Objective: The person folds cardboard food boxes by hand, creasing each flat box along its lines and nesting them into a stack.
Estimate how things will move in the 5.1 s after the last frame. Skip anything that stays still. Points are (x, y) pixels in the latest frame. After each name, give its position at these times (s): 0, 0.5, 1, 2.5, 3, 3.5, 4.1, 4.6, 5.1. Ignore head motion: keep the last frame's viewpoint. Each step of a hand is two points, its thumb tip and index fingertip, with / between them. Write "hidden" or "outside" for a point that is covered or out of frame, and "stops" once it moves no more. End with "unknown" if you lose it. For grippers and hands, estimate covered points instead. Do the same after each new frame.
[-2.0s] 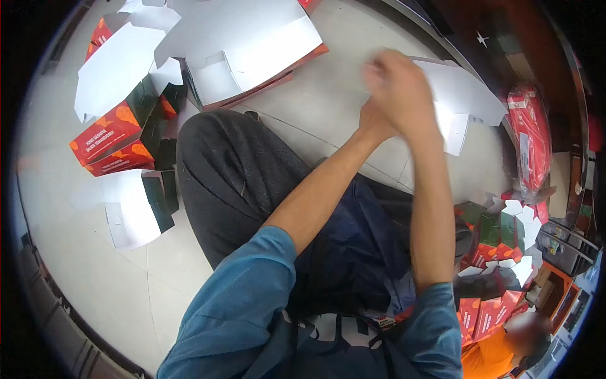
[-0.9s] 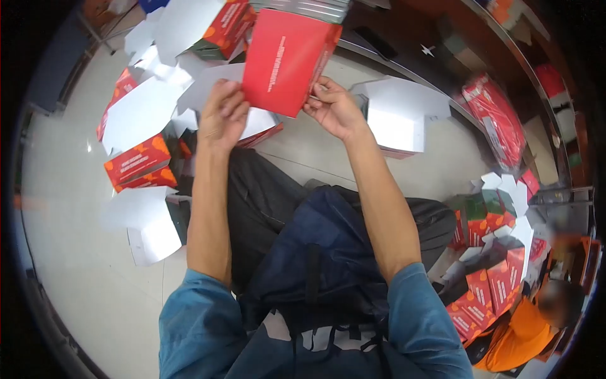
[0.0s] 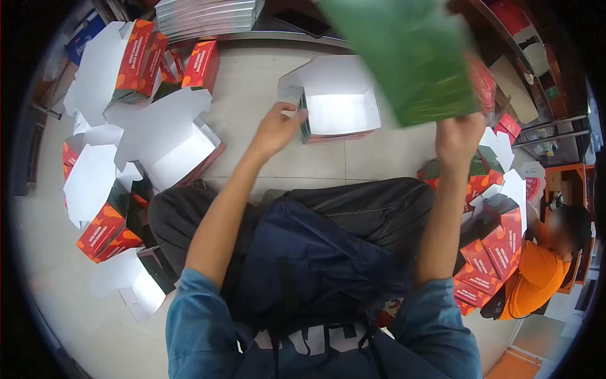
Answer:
stack of nested cardboard food boxes: (338, 112) (326, 128) (336, 124) (344, 125) (333, 136) (337, 139) (335, 144) (335, 145) (328, 142)
red and green cardboard food box: (412, 57) (341, 102) (336, 107) (322, 117) (316, 118) (323, 119) (323, 123) (326, 122) (318, 131)
left hand: (302, 115)/(291, 110) (300, 120)/(294, 106) (298, 117)/(294, 105) (307, 115)/(299, 100) (295, 105)/(282, 91) (303, 105)/(303, 103) (302, 105)/(304, 104) (303, 108)/(305, 106) (298, 106)/(301, 102)
right hand: (435, 94)/(431, 88) (367, 127)/(364, 122) (359, 136)/(358, 128) (307, 91)/(319, 96) (312, 110)/(321, 109) (316, 113)/(325, 113) (316, 116)/(326, 120) (319, 118)/(328, 119) (340, 116)/(348, 120)

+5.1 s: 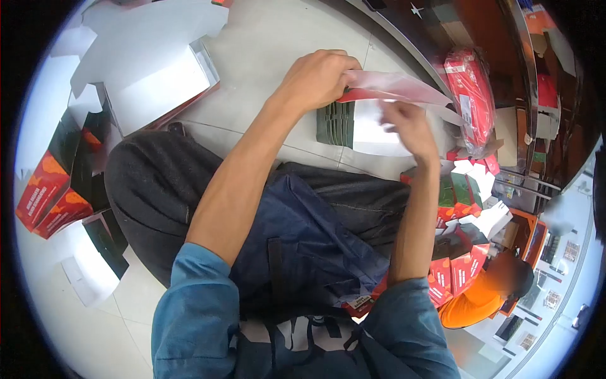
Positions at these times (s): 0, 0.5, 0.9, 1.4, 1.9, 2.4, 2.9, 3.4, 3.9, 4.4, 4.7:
stack of nested cardboard food boxes: (358, 128) (372, 121) (379, 126) (367, 114) (361, 112) (354, 109) (350, 100) (310, 129) (310, 129) (356, 103) (343, 118)
red and green cardboard food box: (379, 123) (375, 114) (378, 119) (355, 97) (348, 95) (343, 93) (351, 85) (354, 87) (357, 90) (360, 93) hidden
red and green cardboard food box: (161, 90) (161, 90) (161, 90) (161, 90) (161, 90) (161, 90) (154, 87) outside outside (456, 29) (366, 86)
left hand: (348, 77)/(351, 73) (348, 69)/(350, 64) (352, 72)/(349, 66) (324, 61)/(308, 57) (328, 48)/(314, 51) (329, 51)/(316, 53) (281, 68)/(292, 73) (310, 124)/(302, 113) unknown
right hand: (381, 106)/(381, 111) (410, 99)/(412, 103) (400, 111)/(408, 107) (391, 107)/(388, 105) (390, 108)/(385, 105) (382, 101)/(380, 98) (170, 117)/(165, 100) outside outside (470, 125)/(478, 107) (366, 129)/(361, 114)

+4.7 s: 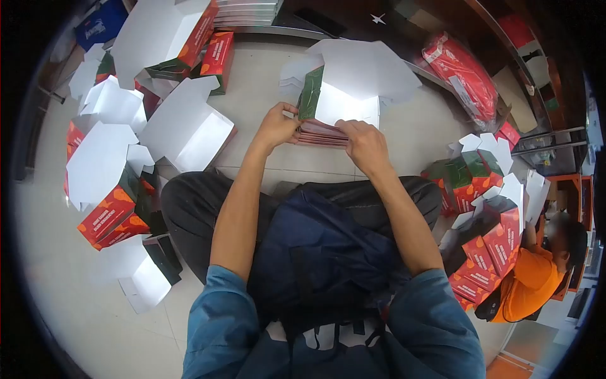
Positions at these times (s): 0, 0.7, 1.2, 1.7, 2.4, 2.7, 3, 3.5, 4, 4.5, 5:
stack of nested cardboard food boxes: (327, 133) (346, 125) (332, 131) (330, 136) (329, 140) (340, 129) (338, 123) (298, 131) (298, 131) (337, 128) (341, 129)
red and green cardboard food box: (341, 102) (348, 107) (343, 109) (344, 117) (347, 123) (342, 119) (340, 111) (305, 121) (305, 121) (343, 118) (346, 120)
red and green cardboard food box: (201, 137) (201, 137) (201, 137) (201, 137) (201, 137) (201, 137) (190, 127) (226, 63) (213, 56) (371, 40) (383, 75)
left hand: (303, 119)/(296, 113) (301, 118)/(298, 106) (306, 122)/(295, 107) (308, 104)/(305, 103) (305, 102)/(304, 102) (309, 103)/(305, 102) (300, 103)/(294, 101) (139, 95)/(147, 85) (126, 96)/(133, 69) (318, 117)/(311, 111) (319, 118)/(307, 105)
right hand: (350, 135)/(340, 125) (316, 124)/(320, 119) (311, 82)/(319, 95) (318, 92)/(330, 107) (304, 93)/(312, 104) (218, 133)/(224, 125) (212, 116)/(208, 115) (269, 42)/(254, 43) (270, 26)/(260, 21) (414, 115)/(403, 103) (414, 128)/(412, 118)

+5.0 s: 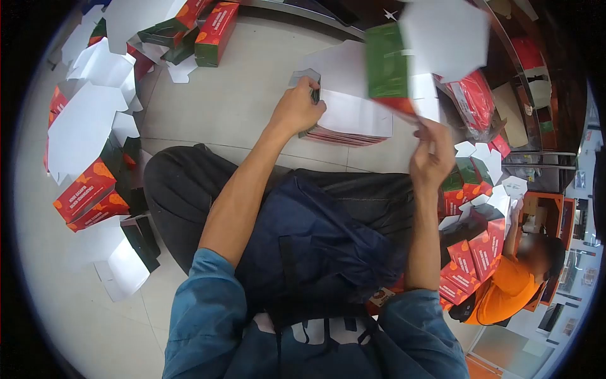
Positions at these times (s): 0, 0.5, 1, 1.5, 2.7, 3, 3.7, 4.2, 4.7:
stack of nested cardboard food boxes: (348, 118) (341, 117) (336, 134) (330, 133) (344, 137) (343, 137) (345, 138) (350, 140) (368, 134)
red and green cardboard food box: (402, 71) (400, 98) (360, 104) (363, 111) (368, 125) (367, 125) (365, 126) (368, 127) (373, 123)
left hand: (323, 104)/(311, 88) (323, 110)/(304, 95) (322, 107)/(307, 98) (322, 108)/(315, 96) (334, 111)/(325, 102) (333, 106)/(328, 105) (331, 104)/(329, 104) (337, 100)/(330, 99) (346, 99)/(339, 94)
right hand: (423, 128)/(423, 119) (410, 150)/(410, 139) (356, 137)/(361, 123) (349, 135)/(340, 126) (345, 97)/(348, 105) (344, 97)/(350, 106) (343, 99)/(348, 112) (341, 94)/(344, 109) (411, 113)/(410, 119)

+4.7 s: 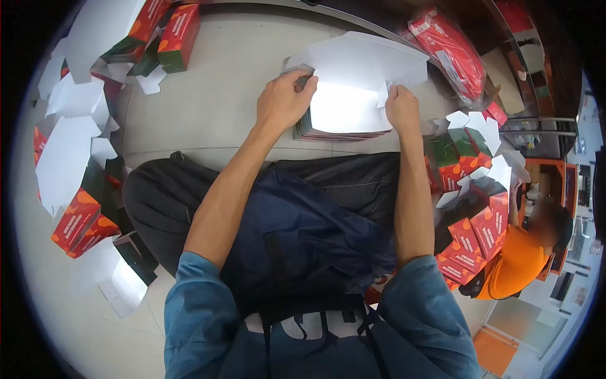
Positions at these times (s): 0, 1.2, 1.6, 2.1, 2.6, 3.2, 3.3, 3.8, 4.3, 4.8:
stack of nested cardboard food boxes: (344, 116) (317, 91) (290, 93) (296, 91) (242, 103) (242, 103) (242, 103) (310, 102) (306, 104) (291, 101)
red and green cardboard food box: (348, 102) (318, 78) (292, 71) (297, 74) (247, 83) (247, 83) (247, 83) hidden hidden hidden
red and green cardboard food box: (76, 208) (76, 208) (76, 208) (67, 219) outside (152, 19) outside (326, 66) (326, 70) (328, 75)
left hand: (314, 81)/(308, 77) (272, 63)/(272, 52) (259, 63)/(267, 64) (265, 71)/(270, 73) (128, 58)/(125, 71) (57, 110)/(63, 69) (92, 76)/(98, 54) (270, 86)/(268, 69) (267, 85)/(270, 76) (271, 86)/(272, 80)
right hand: (392, 86)/(392, 93) (359, 66)/(357, 72) (342, 44)/(348, 37) (73, 217)/(67, 219) outside outside outside (353, 112)/(341, 100) (340, 111)/(333, 99) (303, 109)/(297, 101)

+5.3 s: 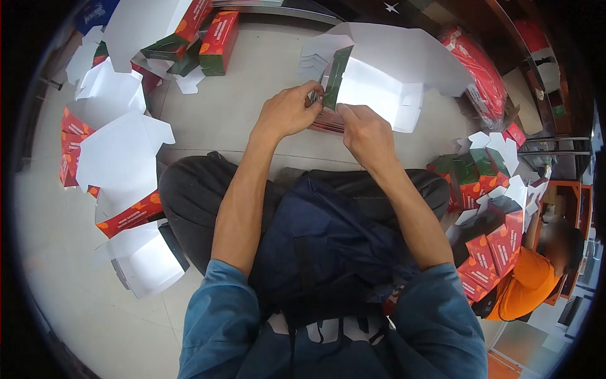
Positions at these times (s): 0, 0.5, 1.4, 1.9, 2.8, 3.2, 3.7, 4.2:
stack of nested cardboard food boxes: (333, 116) (331, 114) (353, 114) (357, 116) (343, 118) (342, 119) (350, 103) (342, 95)
red and green cardboard food box: (372, 90) (369, 94) (380, 104) (383, 105) (382, 90) (382, 87) (378, 90) (375, 76)
left hand: (317, 103)/(317, 96) (313, 106)/(315, 95) (326, 99)/(322, 88) (330, 105)/(324, 91) (337, 100)/(318, 95) (335, 96)/(320, 95) (326, 92)/(323, 89) (314, 97)/(313, 101)
right hand: (348, 121)/(339, 108) (343, 122)/(339, 116) (405, 89)/(409, 90) (403, 88)/(408, 84) (343, 91)/(348, 90) (340, 91)/(346, 90) (334, 87)/(343, 95) (140, 186)/(144, 171)

